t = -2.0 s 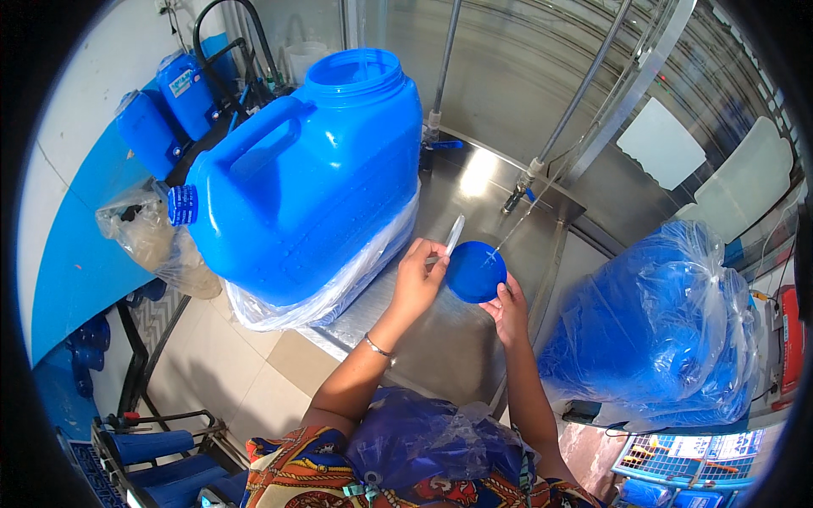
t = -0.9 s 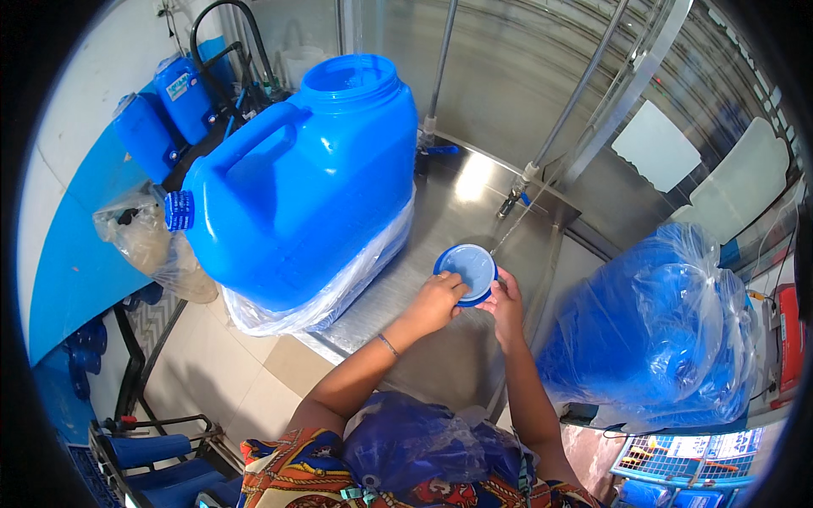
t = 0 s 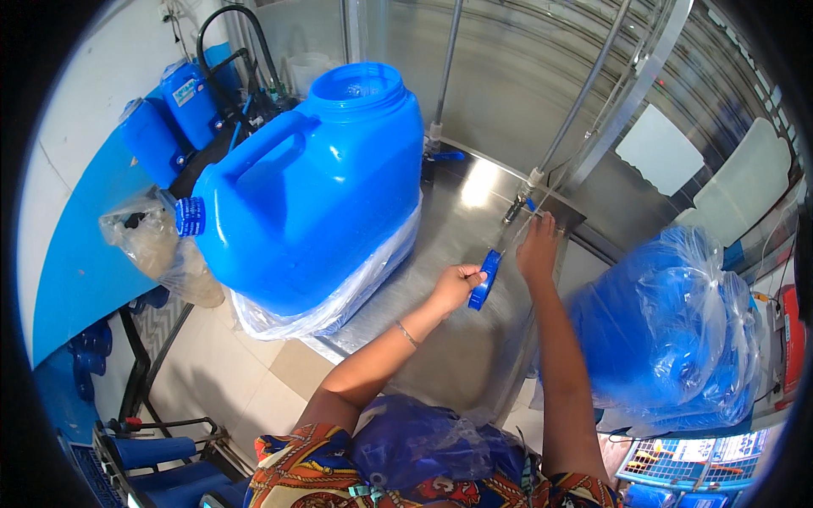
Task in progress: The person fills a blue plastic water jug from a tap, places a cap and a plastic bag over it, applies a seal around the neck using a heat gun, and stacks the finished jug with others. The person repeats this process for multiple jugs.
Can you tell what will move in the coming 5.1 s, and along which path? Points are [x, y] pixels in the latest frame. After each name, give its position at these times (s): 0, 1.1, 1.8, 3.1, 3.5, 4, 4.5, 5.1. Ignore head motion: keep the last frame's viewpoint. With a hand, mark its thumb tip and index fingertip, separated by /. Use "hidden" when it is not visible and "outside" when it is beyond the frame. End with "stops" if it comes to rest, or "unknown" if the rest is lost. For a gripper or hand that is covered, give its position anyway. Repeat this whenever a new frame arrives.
blue screw cap: [484, 279] [449, 299] [411, 313] [411, 322] [409, 324] [409, 324] [405, 322] [481, 264]
long blue valve lever: [447, 156] [447, 156] [447, 156] [451, 158] [451, 159] [452, 166] [454, 173] [457, 184]
left hand: [484, 277]/[488, 275] [447, 300]/[453, 297] [406, 318]/[413, 314] [403, 330]/[409, 324] [403, 333]/[409, 329] [403, 333]/[408, 328] [398, 329]/[403, 323] [441, 264]/[457, 238]
right hand: [525, 245]/[537, 217] [526, 246]/[542, 208] [455, 282]/[455, 271] [435, 184]/[443, 159] [437, 184]/[444, 160] unknown

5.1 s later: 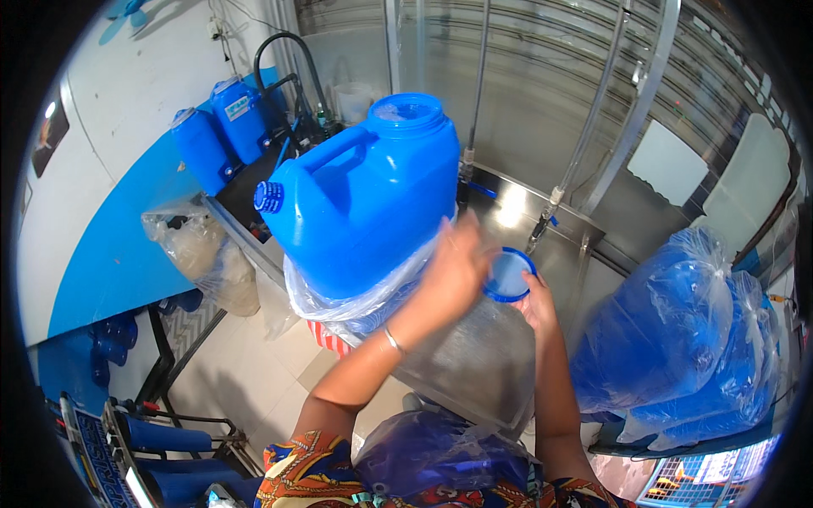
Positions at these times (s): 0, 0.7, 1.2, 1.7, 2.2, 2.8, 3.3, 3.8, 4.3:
large blue water jug: [365, 206] [389, 218] [412, 253] [393, 247] stops
blue screw cap: [508, 274] [518, 280] [538, 280] [549, 325] [563, 379] [556, 155] [522, 153] [511, 143] [519, 151]
translucent white inner lid: [507, 274] [518, 279] [537, 279] [550, 324] [582, 355] [493, 187] [507, 198] [508, 203] [501, 201]
left hand: [473, 262]/[487, 239] [384, 134]/[374, 141] [408, 177]/[410, 179] [544, 369]/[552, 344] [566, 378]/[565, 371] [489, 229]/[500, 225] [504, 260]/[494, 233] [508, 270]/[498, 247] [513, 262]/[516, 241]
right hand: [524, 269]/[517, 265] [541, 288]/[536, 275] [562, 284]/[551, 273] [574, 330]/[572, 312] [575, 370]/[576, 326] [535, 184]/[561, 76] [512, 193]/[486, 118] [512, 195]/[486, 117] [508, 181]/[502, 95]

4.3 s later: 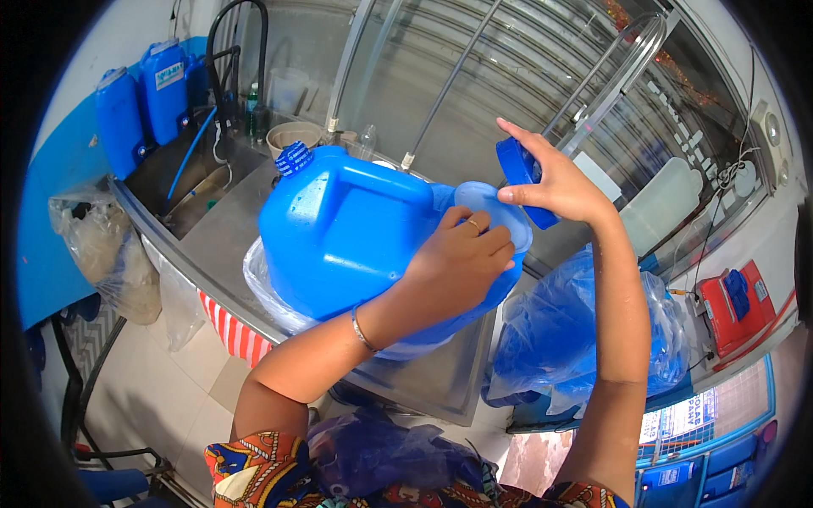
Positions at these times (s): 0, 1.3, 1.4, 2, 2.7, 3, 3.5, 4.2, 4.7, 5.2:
blue screw cap: [523, 180] [496, 217] stops
left hand: [502, 267]/[507, 250] [335, 243]/[300, 186] [310, 265]/[277, 214] outside unknown
right hand: [500, 200]/[499, 125] [342, 317]/[334, 221] [292, 381]/[249, 324] outside unknown

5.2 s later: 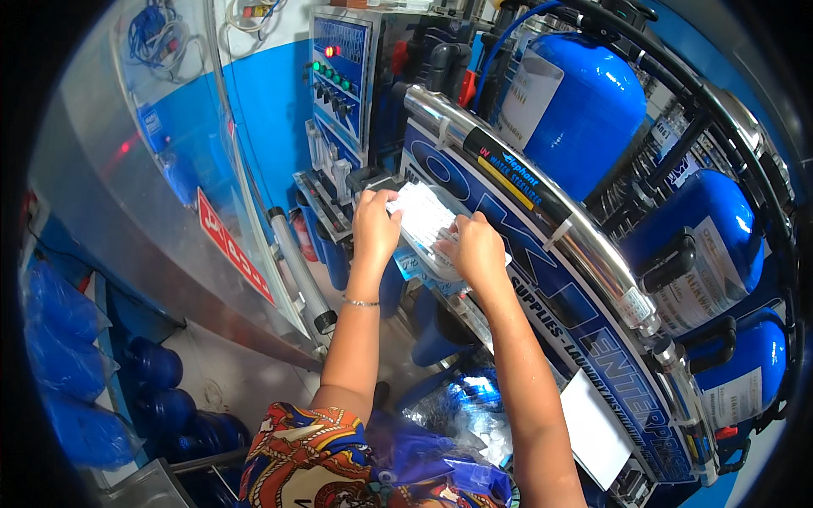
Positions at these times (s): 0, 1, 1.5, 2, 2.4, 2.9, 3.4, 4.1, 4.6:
white printed seal band: hidden [461, 210] [267, 488] hidden hidden hidden hidden hidden hidden
left hand: [397, 212]/[393, 197] [460, 249]/[429, 194] [234, 477]/[202, 452] unknown
right hand: [447, 244]/[459, 235] [483, 251]/[494, 242] [341, 507]/[296, 473] unknown

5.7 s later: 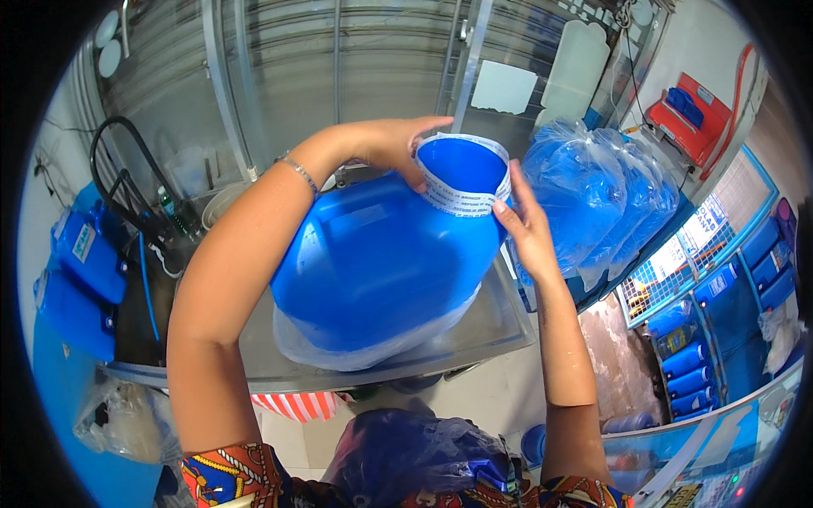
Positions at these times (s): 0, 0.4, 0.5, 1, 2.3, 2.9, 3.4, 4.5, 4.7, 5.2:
white printed seal band: [460, 184] [458, 187] [463, 179] [463, 179] [463, 179] [463, 179] [463, 179] [438, 188] stops
red heat gun: hidden hidden hidden hidden [602, 220] [679, 224] [663, 220] [610, 152] [613, 152] [617, 153]
left hand: [419, 196]/[453, 122] [407, 194]/[448, 121] [400, 183]/[445, 108] [598, 338]/[608, 325] [636, 290]/[628, 282] [634, 299]/[627, 288] [599, 308]/[599, 291] [469, 195]/[435, 134] stops
right hand: [492, 203]/[516, 162] [485, 214]/[504, 179] [494, 221]/[509, 185] [616, 338]/[609, 314] [603, 236]/[605, 227] [674, 247]/[666, 234] [676, 251]/[647, 236] [643, 179]/[600, 172] [647, 180]/[604, 178] [652, 181]/[611, 182]

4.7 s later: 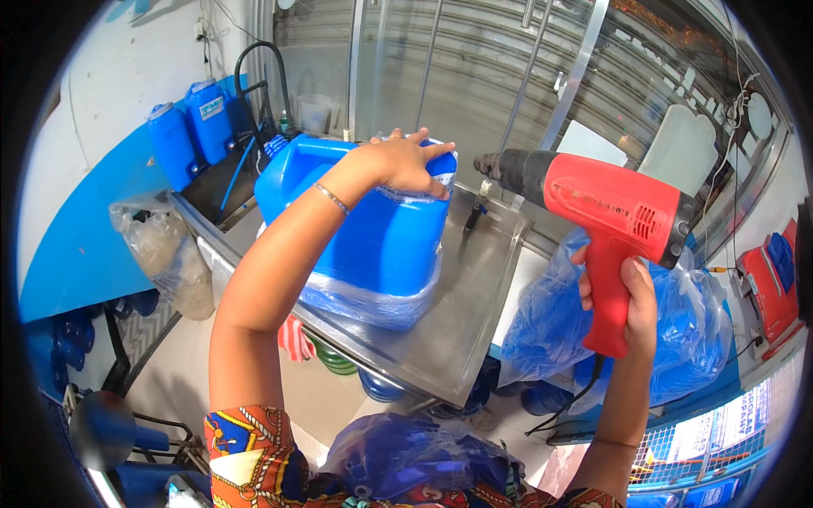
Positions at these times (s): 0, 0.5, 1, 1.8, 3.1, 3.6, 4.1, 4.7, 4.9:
red heat gun: [602, 206] [603, 207] [586, 149] [604, 142] [563, 98] [549, 276] [585, 254] [591, 256] [567, 266]
left hand: [442, 200]/[450, 146] [444, 199]/[450, 144] [444, 199]/[447, 130] [429, 196]/[416, 108] [417, 200]/[387, 111] [380, 136]/[401, 107] [396, 143]/[406, 133] [404, 128]/[402, 126] [395, 125]/[392, 123]
right hand: [635, 255]/[589, 242] [641, 258]/[592, 247] [630, 183]/[587, 199] [661, 166]/[610, 178] [615, 117]/[577, 137] [575, 343]/[545, 294] [607, 319]/[574, 278] [611, 324]/[574, 281] [597, 333]/[560, 289]

